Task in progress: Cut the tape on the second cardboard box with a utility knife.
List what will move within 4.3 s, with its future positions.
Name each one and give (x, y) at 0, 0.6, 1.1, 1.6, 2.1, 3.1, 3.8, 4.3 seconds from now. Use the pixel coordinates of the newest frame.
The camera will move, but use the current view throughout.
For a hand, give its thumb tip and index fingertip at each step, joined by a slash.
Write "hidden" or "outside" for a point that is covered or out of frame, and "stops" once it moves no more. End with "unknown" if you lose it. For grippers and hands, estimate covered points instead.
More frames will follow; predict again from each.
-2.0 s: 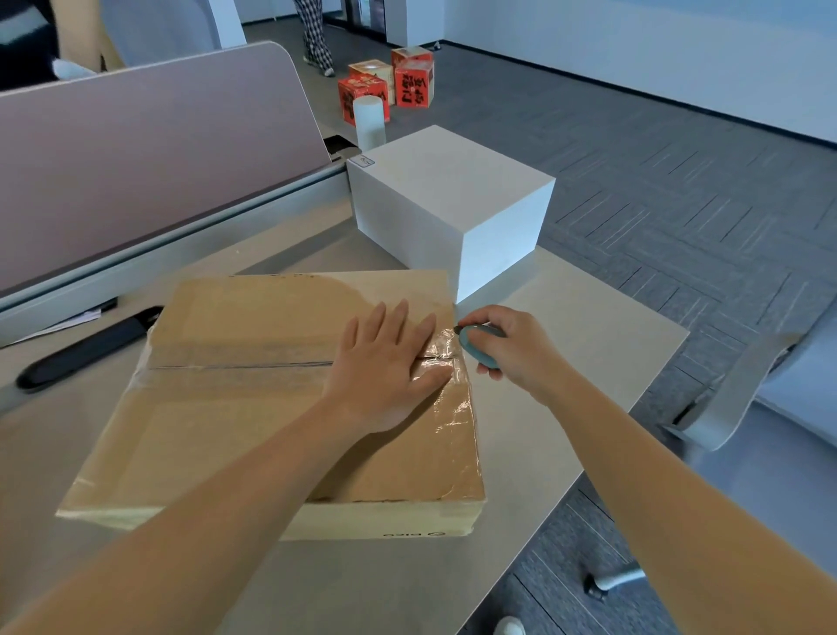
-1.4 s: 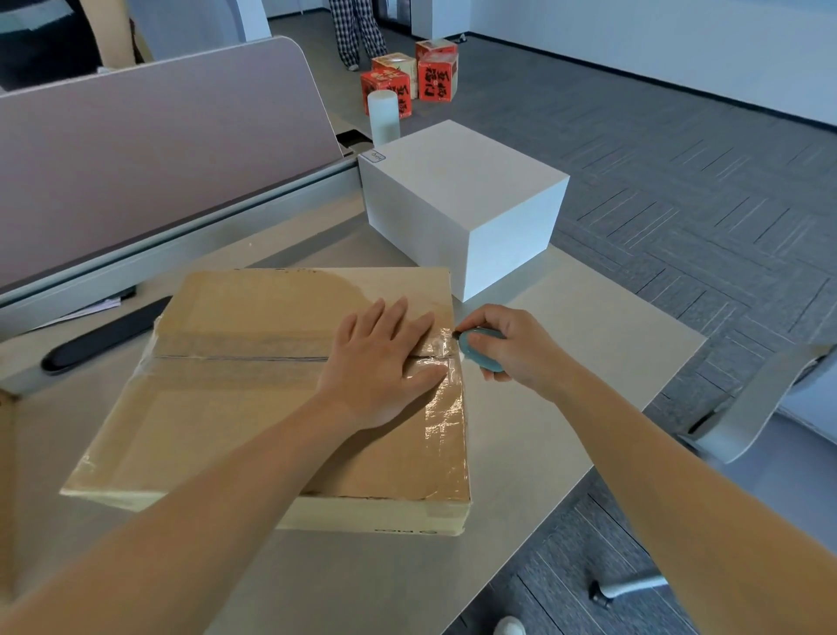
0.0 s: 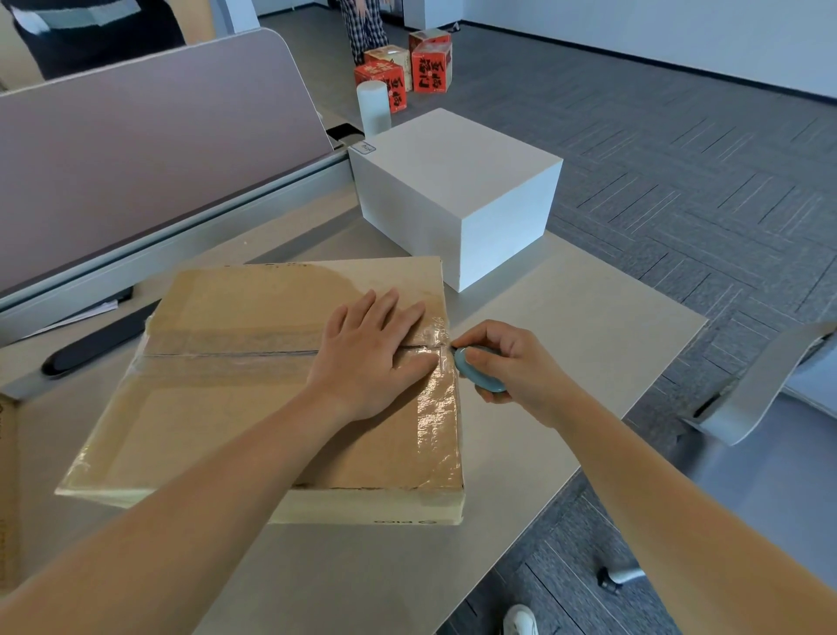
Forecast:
brown cardboard box: (277, 377) (277, 377) (331, 400) (350, 412) (348, 396) (302, 406) (318, 405) (333, 403)
small blue utility knife: (477, 369) (486, 393) (530, 317) (349, 328) (205, 379) (182, 395) (199, 395) (254, 373)
left hand: (434, 354)/(423, 294) (439, 349)/(422, 295) (473, 315)/(440, 276) (256, 367)/(200, 322) (190, 445)/(171, 359) (167, 457)/(191, 355) (181, 460)/(186, 360) (199, 446)/(182, 352)
right hand: (464, 350)/(453, 351) (474, 372)/(465, 372) (520, 293)/(509, 286) (332, 316)/(313, 302) (190, 387)/(167, 370) (170, 395)/(155, 392) (189, 391)/(174, 389) (251, 374)/(235, 374)

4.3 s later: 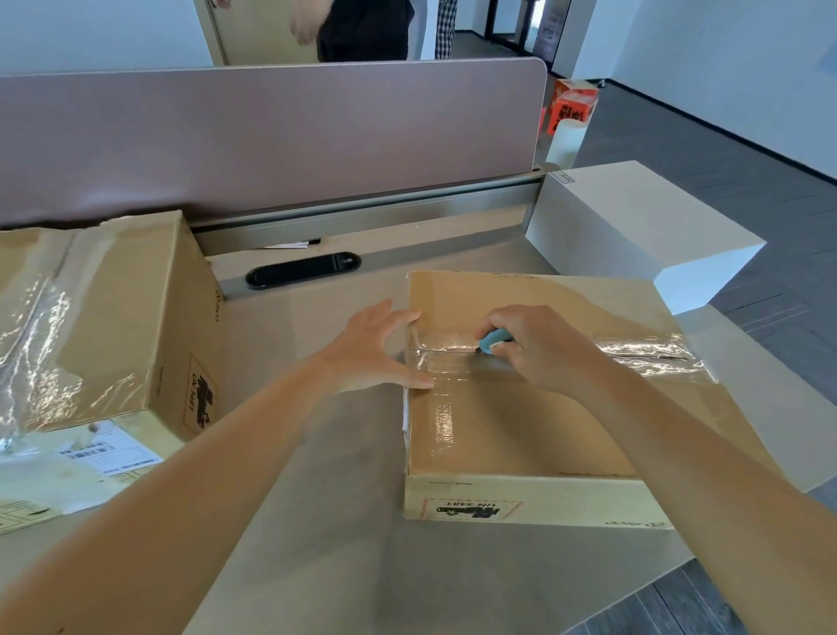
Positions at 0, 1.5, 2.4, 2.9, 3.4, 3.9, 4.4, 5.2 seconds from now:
brown cardboard box: (565, 389) (545, 381) (543, 376) (558, 376) (558, 376) (558, 376) (555, 381) (498, 400)
small blue utility knife: (493, 340) (552, 336) (647, 351) (693, 354) (697, 357) (713, 362) (719, 371) (630, 341)
left hand: (433, 384)/(425, 303) (535, 366)/(510, 292) (613, 389)/(591, 312) (643, 393)/(599, 314) (647, 392)/(600, 316) (670, 394)/(602, 314) (625, 387)/(570, 314) (519, 376)/(458, 332)
right hand: (493, 341)/(474, 336) (553, 335)/(530, 325) (654, 349)/(624, 343) (697, 354)/(670, 350) (697, 353)/(672, 348) (709, 361)/(688, 352) (704, 350)/(732, 344) (611, 332)/(625, 323)

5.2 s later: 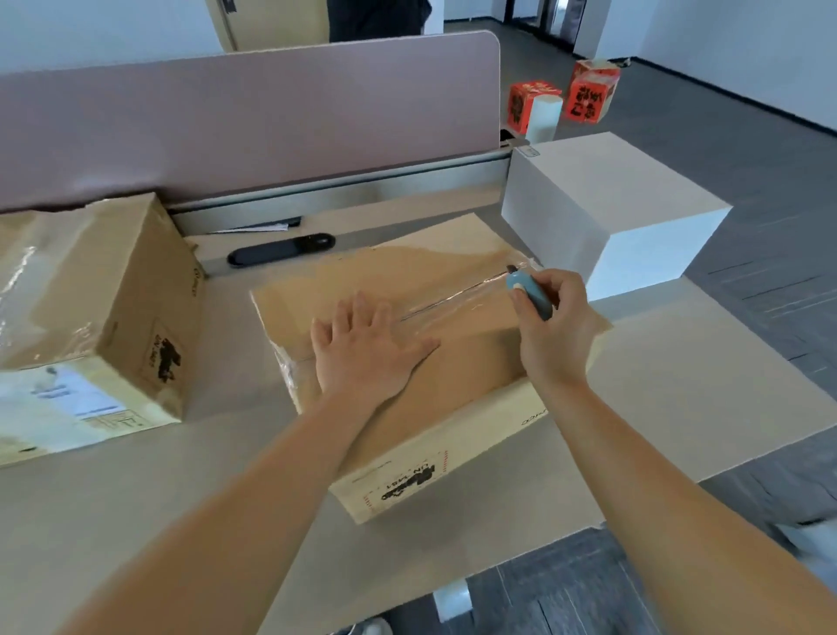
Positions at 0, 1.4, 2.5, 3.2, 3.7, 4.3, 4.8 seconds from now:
brown cardboard box: (418, 356) (412, 333) (452, 304) stops
small blue utility knife: (528, 293) (518, 292) (606, 360) (604, 361) (603, 366) (589, 382) (581, 390)
left hand: (432, 332)/(386, 294) (496, 335)/(449, 279) (578, 317)/(550, 266) (568, 336)/(585, 296) stops
right hand: (513, 286)/(521, 275) (502, 280)/(515, 272) (609, 345)/(612, 335) (605, 351)/(596, 335) (598, 351)/(590, 339) (587, 365)/(581, 352) (581, 374)/(578, 364)

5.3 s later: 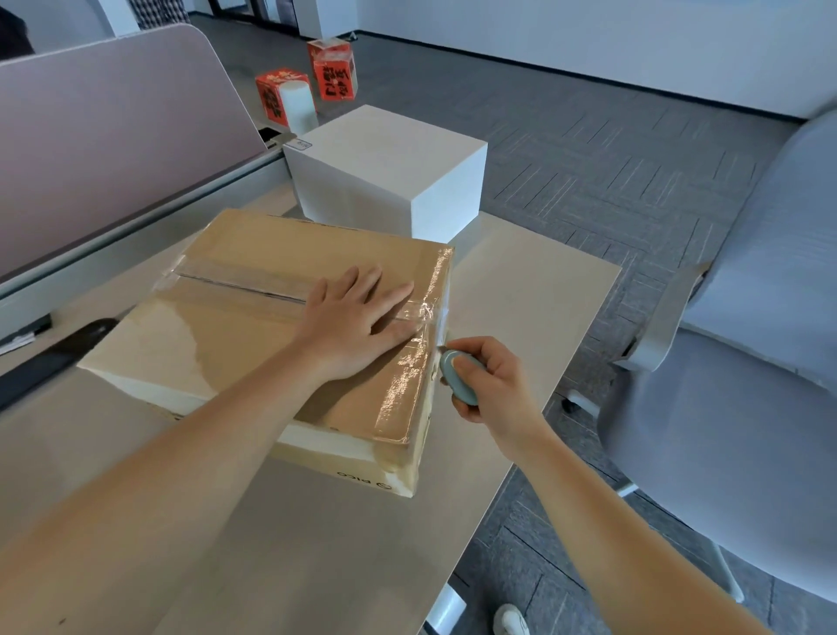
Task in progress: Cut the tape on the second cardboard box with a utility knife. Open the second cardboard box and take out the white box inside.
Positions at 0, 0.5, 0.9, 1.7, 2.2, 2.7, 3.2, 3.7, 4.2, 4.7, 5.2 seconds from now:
brown cardboard box: (288, 334) (201, 385) (219, 374) (272, 373) (272, 373) (254, 376) (253, 385) (261, 384) (255, 387) (219, 400) (205, 389)
small blue utility knife: (460, 376) (439, 322) (483, 290) (499, 339) stops
left hand: (423, 325)/(415, 279) (290, 379)/(314, 310) (441, 307)/(405, 264) (473, 405)/(434, 374) (381, 381)/(331, 331) (313, 418)/(207, 392) (243, 451)/(145, 378) (229, 444)/(89, 396) (212, 480)/(32, 574) (185, 495)/(62, 534) (164, 414)/(105, 415)
right hand: (453, 357)/(445, 349) (433, 304)/(428, 291) (470, 282)/(460, 274) (482, 330)/(471, 322) (372, 320)/(342, 268) (327, 369)/(285, 305) (302, 344)/(261, 299) (336, 312)/(324, 272) (345, 318)/(356, 268) (284, 372)/(313, 323) (236, 350)/(245, 314)

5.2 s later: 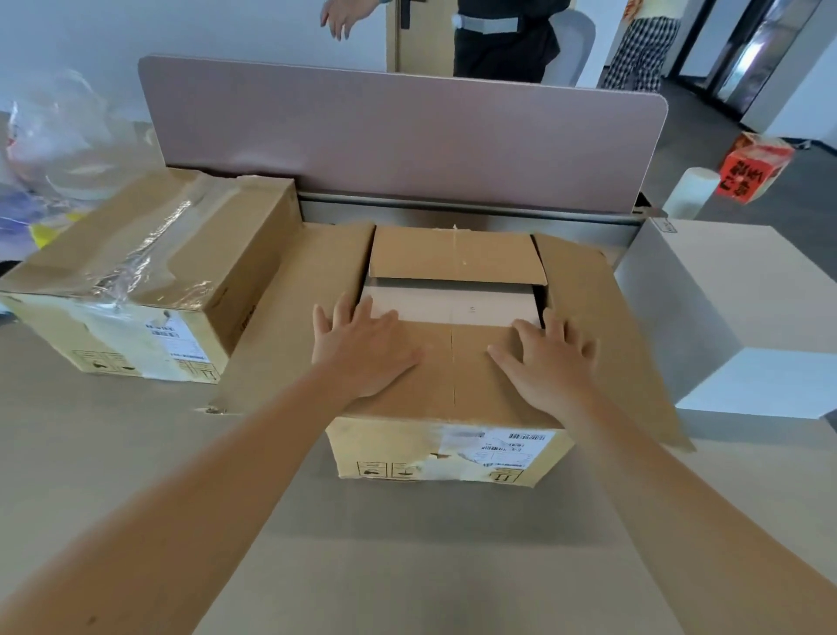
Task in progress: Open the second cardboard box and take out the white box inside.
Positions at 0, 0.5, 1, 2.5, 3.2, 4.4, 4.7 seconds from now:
brown cardboard box: (451, 347) (475, 460) outside (433, 332) (450, 267) (420, 413) (420, 413)
white box: (451, 308) (451, 308) (451, 308) (451, 308) (451, 308) (451, 308) (446, 343)
left hand: (423, 341)/(396, 312) (439, 339)/(388, 268) (410, 561)/(383, 532) (423, 269)/(418, 244) (423, 244)/(402, 207) (424, 297)/(388, 275) (414, 293)/(379, 275)
right hand: (489, 341)/(513, 322) (544, 328)/(560, 286) (544, 555)/(555, 566) (500, 280)/(515, 240) (492, 239)/(512, 206) (487, 312)/(524, 301) (490, 317)/(516, 325)

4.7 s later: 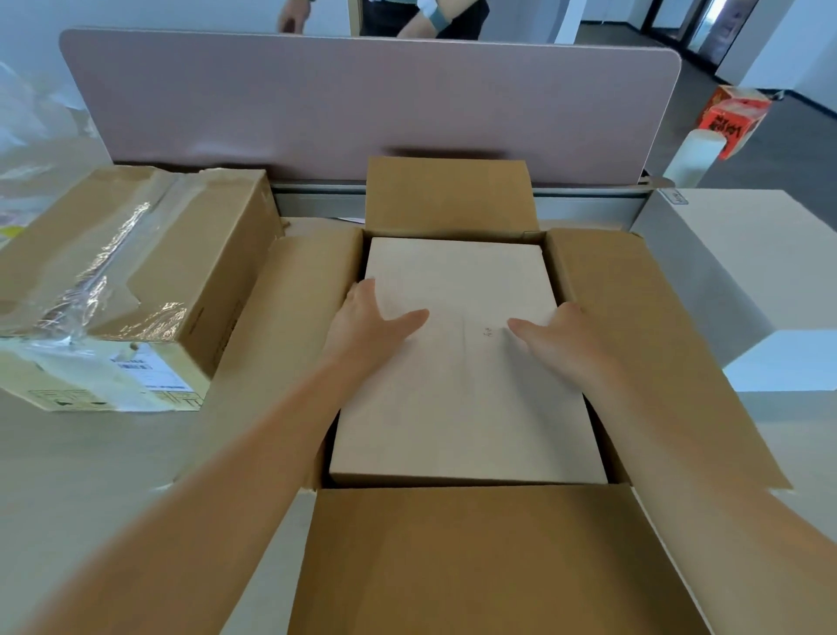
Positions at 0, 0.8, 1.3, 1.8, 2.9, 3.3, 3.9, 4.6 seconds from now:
white box: (463, 356) (471, 332) (465, 337) (490, 203) outside outside outside outside
left hand: (421, 300)/(377, 279) (389, 309)/(399, 266) (386, 313)/(399, 279) (371, 192)/(392, 136) outside outside outside outside/(822, 252)
right hand: (506, 319)/(534, 324) (561, 306)/(540, 278) (564, 341)/(533, 287) (586, 227)/(587, 165) outside outside outside outside

